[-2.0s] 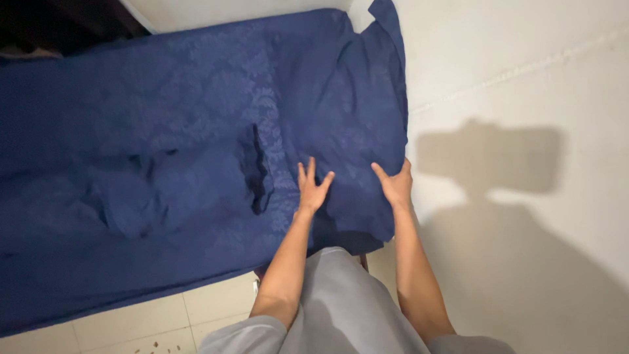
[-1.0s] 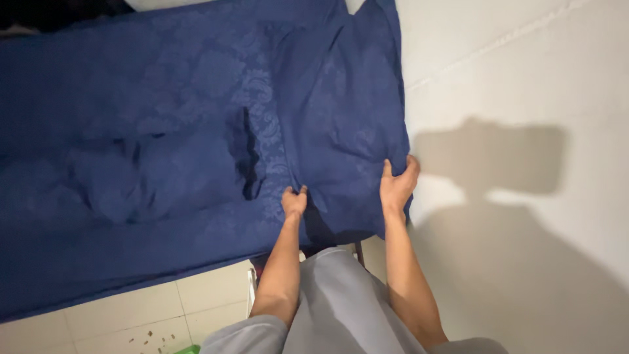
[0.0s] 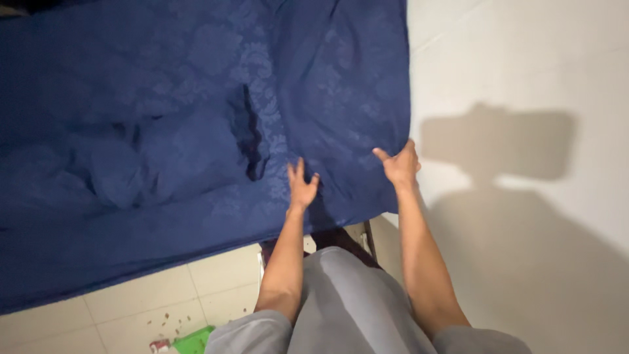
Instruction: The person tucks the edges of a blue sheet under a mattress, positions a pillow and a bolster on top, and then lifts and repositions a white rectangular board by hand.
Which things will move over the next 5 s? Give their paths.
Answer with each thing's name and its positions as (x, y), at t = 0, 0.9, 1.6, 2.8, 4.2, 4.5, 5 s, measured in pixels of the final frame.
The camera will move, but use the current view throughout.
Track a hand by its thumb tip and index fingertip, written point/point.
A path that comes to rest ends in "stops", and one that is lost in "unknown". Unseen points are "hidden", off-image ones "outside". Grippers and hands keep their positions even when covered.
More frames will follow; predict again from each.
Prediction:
blue pillow: (344, 90) (349, 89) (351, 75) (357, 77) (356, 81) (358, 78) (358, 76)
left hand: (314, 175)/(295, 159) (337, 130)/(313, 115) (391, 16)/(366, 3) (363, 18)/(359, 19) (333, 99)/(329, 85) (335, 158)/(321, 149) (339, 173)/(331, 169)
right hand: (375, 157)/(407, 139) (396, 105)/(403, 121) (397, 34)/(401, 6) outside (384, 135)/(412, 121) (412, 107)/(415, 102) (383, 145)/(411, 130)

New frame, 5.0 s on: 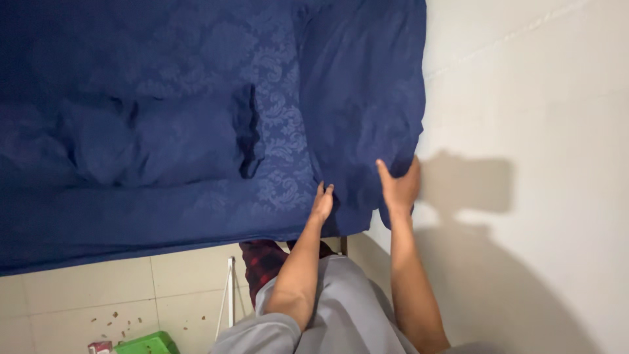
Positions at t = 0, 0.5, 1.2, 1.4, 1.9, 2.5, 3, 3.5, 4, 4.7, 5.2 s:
blue pillow: (364, 96) (364, 110) (366, 107) (359, 122) stops
blue bed sheet: (84, 74) (84, 74) (84, 74) (84, 74) (84, 74) outside (32, 260) outside stops
left hand: (330, 186)/(322, 182) (326, 186)/(326, 187) (296, 211)/(292, 206) (260, 216)/(256, 207) (219, 258)/(215, 252) (227, 234)/(229, 244) (230, 252)/(239, 253) (154, 283)/(156, 283) (50, 351)/(40, 350) outside outside
right hand: (380, 161)/(408, 152) (409, 189)/(415, 188) (372, 214)/(380, 215) (334, 223)/(341, 221) (297, 248)/(305, 237) (268, 246)/(267, 229) (278, 245)/(278, 242) (201, 258)/(202, 253) (61, 305)/(44, 296) outside (1, 241)/(10, 226)

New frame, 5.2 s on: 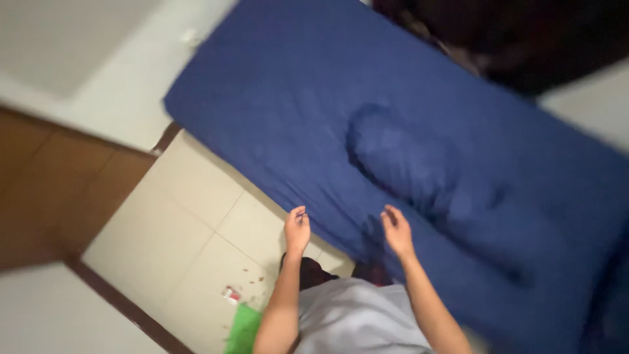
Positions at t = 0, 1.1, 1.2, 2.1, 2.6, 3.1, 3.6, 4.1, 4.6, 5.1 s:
blue bed sheet: (403, 108) (333, 183) (334, 185) (334, 184) (354, 119) stops
left hand: (304, 214)/(303, 206) (315, 226)/(315, 223) (314, 229)/(313, 226) (315, 231)/(316, 228) (312, 237)/(312, 230) (288, 241)/(293, 234) (294, 238)/(300, 231) (359, 214)/(359, 207) (388, 177)/(378, 163) (369, 151)/(345, 140)
right hand: (383, 212)/(386, 205) (367, 257)/(366, 252) (365, 258)/(366, 256) (364, 251)/(362, 251) (362, 272)/(363, 266) (365, 309)/(369, 298) (394, 329)/(400, 319) (463, 286)/(470, 278) (490, 236)/(507, 236) (503, 237)/(541, 261)

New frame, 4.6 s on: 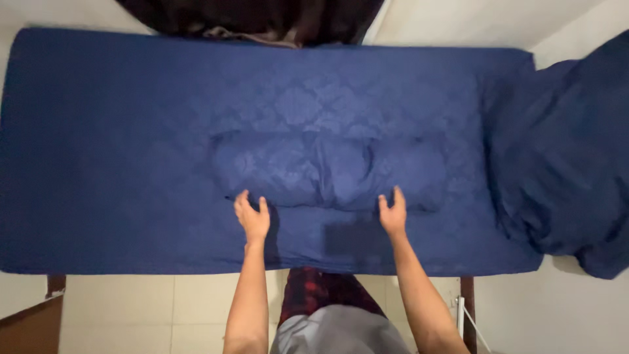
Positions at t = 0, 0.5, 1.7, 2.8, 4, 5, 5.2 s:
blue bolster: (329, 171) (324, 166) (432, 162) (471, 135) (448, 138) (472, 170) (476, 164)
left hand: (262, 196)/(246, 189) (240, 174)/(213, 176) (363, 97)/(355, 103) (432, 120)/(406, 122) (383, 255)/(378, 246) (428, 252)/(420, 259) (436, 245)/(433, 248)
right hand: (381, 192)/(396, 182) (399, 179)/(438, 180) (485, 263)/(474, 251) (479, 249)/(476, 252) (455, 271)/(454, 270) (500, 257)/(485, 268) (503, 252)/(475, 259)

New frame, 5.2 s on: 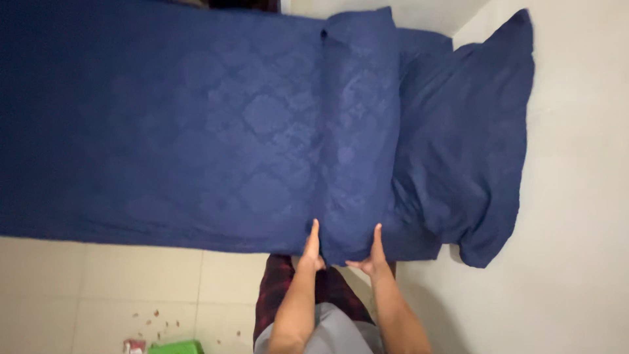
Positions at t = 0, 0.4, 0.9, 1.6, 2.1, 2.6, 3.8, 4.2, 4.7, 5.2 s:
blue bolster: (359, 133) (360, 112) (364, 120) (369, 123) (364, 127) (373, 131) stops
left hand: (317, 213)/(324, 221) (322, 204)/(326, 209) (330, 216)/(318, 226) (358, 223)/(331, 193) (354, 160)/(326, 143) (363, 169)/(344, 149) (318, 250)/(302, 243) (285, 317)/(267, 317) outside outside
right hand: (381, 224)/(364, 234) (378, 211)/(368, 210) (389, 231)/(390, 228) (387, 215)/(388, 214) (398, 152)/(409, 155) (413, 168)/(413, 172) (383, 204)/(389, 188) (332, 237)/(327, 229) (274, 319)/(264, 315) outside

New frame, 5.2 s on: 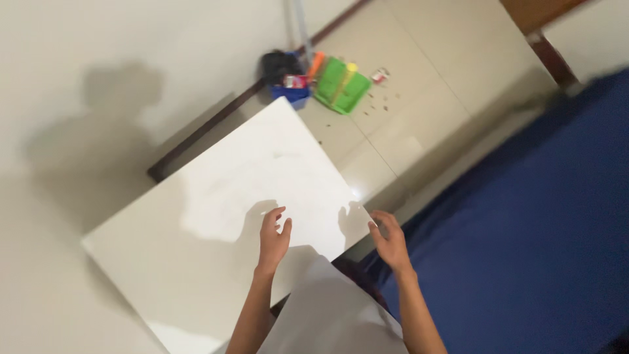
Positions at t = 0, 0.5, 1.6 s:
white rectangular tabletop board: (226, 231) (226, 231) (240, 237)
left hand: (289, 218)/(284, 206) (295, 237)/(283, 234) (334, 211)/(318, 235)
right hand: (370, 224)/(372, 215) (357, 192)/(353, 176) (279, 136)/(255, 115)

